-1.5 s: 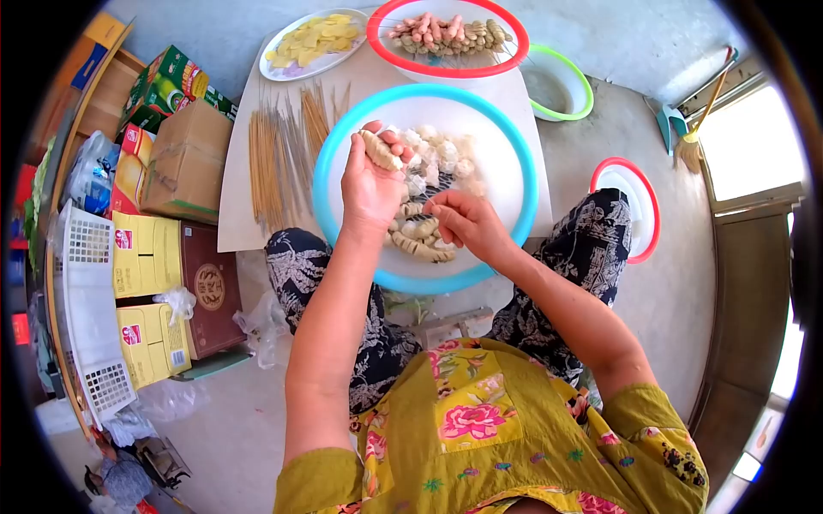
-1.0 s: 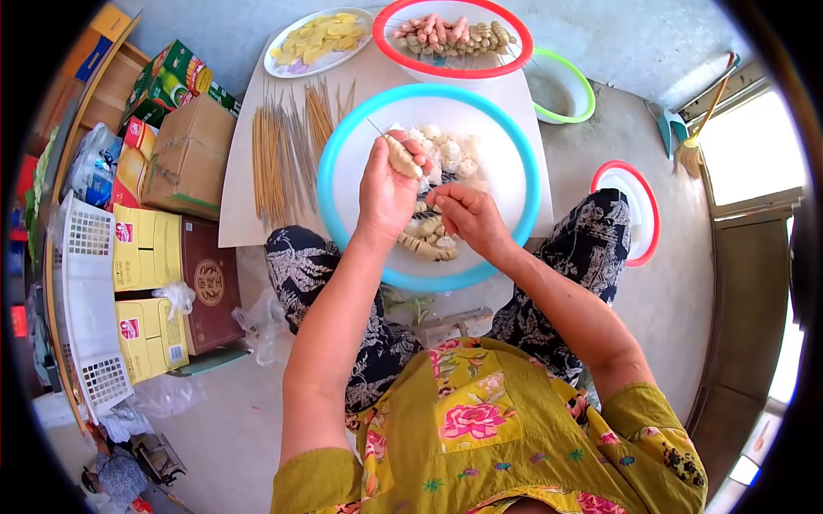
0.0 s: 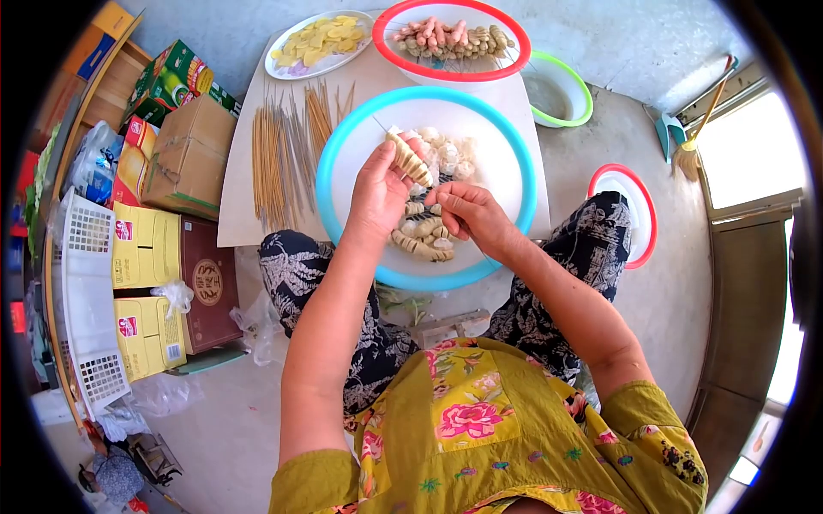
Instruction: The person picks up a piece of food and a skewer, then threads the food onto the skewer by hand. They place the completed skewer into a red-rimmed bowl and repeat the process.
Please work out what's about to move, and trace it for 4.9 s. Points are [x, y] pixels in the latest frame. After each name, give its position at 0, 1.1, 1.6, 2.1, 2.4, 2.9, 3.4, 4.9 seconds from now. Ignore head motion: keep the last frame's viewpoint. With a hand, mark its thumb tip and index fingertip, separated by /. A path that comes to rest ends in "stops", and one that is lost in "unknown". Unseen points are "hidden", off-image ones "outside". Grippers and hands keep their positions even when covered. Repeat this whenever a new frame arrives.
spiral-cut beige gluten roll: [409, 158] [405, 156] [404, 162] [400, 164] [409, 156] [411, 151] [415, 147] [389, 158]
left hand: [389, 143]/[404, 137] [400, 150]/[408, 140] [380, 141]/[394, 135] [368, 140]/[378, 133] [390, 145]/[399, 136] [427, 172]/[427, 151] [432, 178]/[431, 155] [364, 143]/[371, 140]

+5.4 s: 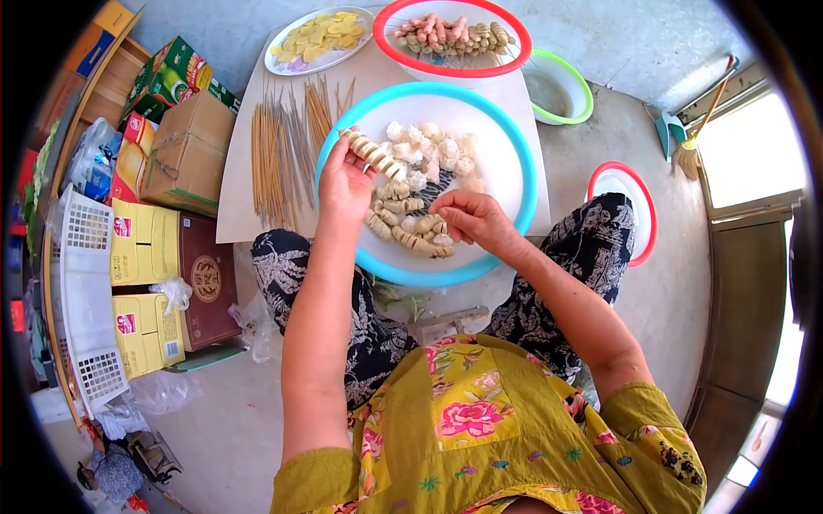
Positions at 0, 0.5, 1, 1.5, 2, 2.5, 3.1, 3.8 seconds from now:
spiral-cut beige gluten roll: [374, 154] [372, 149] [379, 141] [468, 47] [488, 27] [500, 34] stops
thin metal skewer: [418, 191] [417, 189] [421, 187] [496, 85] [499, 45] [493, 51] hidden hidden
left hand: [340, 136]/[352, 130] [368, 142]/[365, 127] [343, 138]/[362, 135] [361, 147]/[376, 142] [380, 146]/[395, 147] [379, 149]/[394, 149] [311, 157]/[318, 154] [305, 184]/[298, 187]
right hand: [445, 212]/[436, 214] [446, 208]/[439, 209] [445, 215]/[439, 212] [513, 119]/[507, 120] [497, 45]/[497, 49] [479, 52]/[482, 56] [485, 139]/[477, 131] [466, 166]/[456, 165]

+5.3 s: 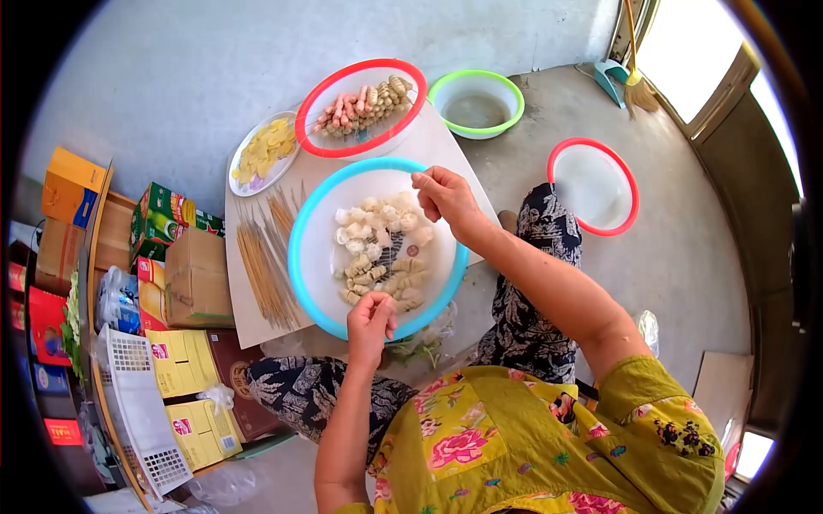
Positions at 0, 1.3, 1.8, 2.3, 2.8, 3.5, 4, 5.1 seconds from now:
spiral-cut beige gluten roll: hidden hidden hidden hidden [367, 270] [344, 261] [308, 249] [312, 246]
thin metal skewer: [400, 236] [409, 235] [440, 225] [433, 231] [431, 235] [420, 237] [352, 267] [352, 270]
left hand: [389, 299]/[392, 303] [409, 302]/[413, 299] [365, 272]/[365, 262] [385, 283]/[384, 271] [374, 279]/[372, 273] [342, 261]/[349, 247] [287, 240]/[302, 232] [289, 238]/[301, 229]
right hand: [415, 179]/[414, 188] [418, 175]/[416, 179] [419, 174]/[413, 179] [409, 185]/[405, 189] [407, 191]/[401, 196] [398, 204]/[392, 212] [364, 261]/[363, 269] [362, 272]/[362, 276]

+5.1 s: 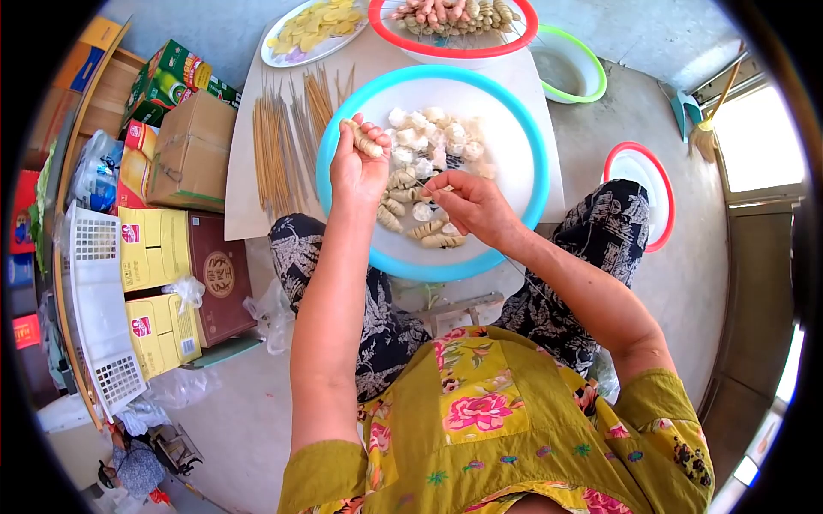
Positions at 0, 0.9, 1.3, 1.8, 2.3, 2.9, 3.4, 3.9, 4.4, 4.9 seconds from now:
spiral-cut beige gluten roll: [365, 141] [367, 141] [372, 141] [382, 144] [392, 145] [396, 149] [385, 149] [393, 149] [399, 151] [410, 152]
left hand: [339, 123]/[359, 116] [341, 124]/[362, 118] [349, 127]/[369, 120] [359, 130]/[378, 123] [370, 132]/[389, 125] [367, 136]/[392, 128] [358, 134]/[376, 127] [367, 134]/[384, 130] [372, 136]/[391, 130] [385, 137]/[403, 133]

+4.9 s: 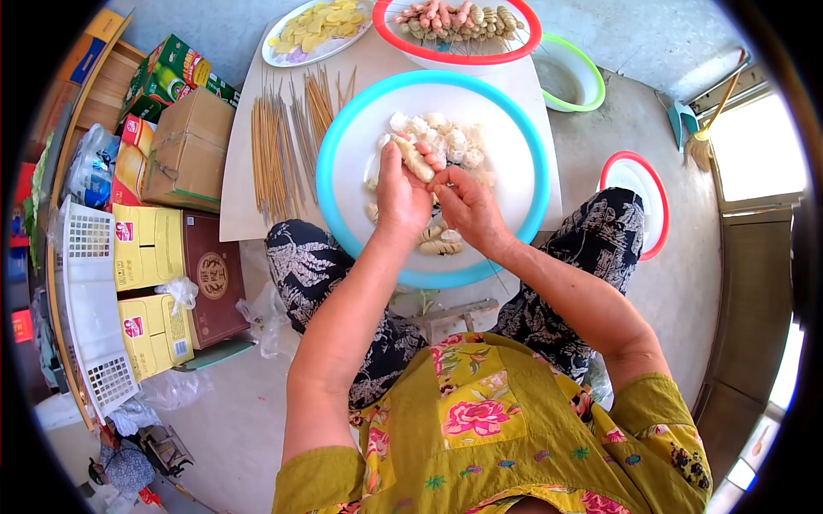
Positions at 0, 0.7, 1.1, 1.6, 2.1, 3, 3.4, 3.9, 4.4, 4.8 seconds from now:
spiral-cut beige gluten roll: [413, 158] [388, 152] [396, 131] [406, 138] [400, 150] [409, 134] [382, 126] [385, 131] [384, 134] [375, 142]
thin metal skewer: [436, 188] [422, 191] [430, 176] [437, 176] [434, 186] [439, 171] [431, 176] [430, 179] [427, 181] [425, 183]
left hand: [388, 142]/[407, 139] [358, 136]/[381, 128] [402, 139]/[409, 125] [407, 136]/[416, 128] [372, 130]/[393, 125] [422, 151]/[423, 135] [407, 145]/[396, 123] [390, 138]/[391, 125] [369, 134]/[377, 128] [344, 133]/[359, 128]
right hand: [438, 191]/[436, 192] [435, 201]/[429, 206] [446, 180]/[432, 187] [449, 178]/[437, 186] [445, 189]/[432, 197] [449, 177]/[438, 186] [446, 187]/[437, 193] [446, 187]/[435, 196] unknown

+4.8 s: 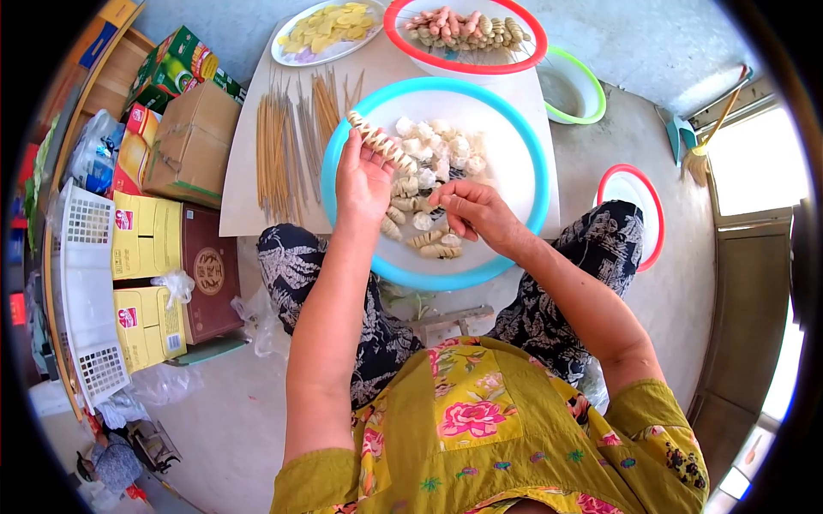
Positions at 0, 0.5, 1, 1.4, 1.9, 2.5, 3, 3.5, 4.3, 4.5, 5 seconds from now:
spiral-cut beige gluten roll: [383, 143] [379, 146] [379, 138] [379, 129] [377, 125] [473, 31] [511, 23] [509, 23] hidden hidden hidden
thin metal skewer: [431, 185] [428, 186] [434, 184] [435, 180] [434, 182] [503, 84] [528, 47] [523, 46] hidden hidden hidden
left hand: [352, 132]/[367, 128] [346, 131]/[362, 128] [386, 141]/[386, 131] [405, 149]/[386, 119] [406, 151]/[386, 118] [417, 155]/[416, 143] [431, 165]/[434, 155] [421, 167]/[425, 156] [310, 168]/[309, 158] [298, 165]/[296, 158] [309, 195]/[310, 196]
right hand: [446, 197]/[436, 206] [444, 201]/[433, 210] [447, 197]/[439, 200] [448, 201]/[439, 204] [446, 212]/[436, 212] [511, 113]/[505, 114] [523, 48]/[522, 52] [524, 47]/[524, 50] [519, 147]/[508, 144] [513, 150]/[501, 149] [500, 157]/[491, 158]

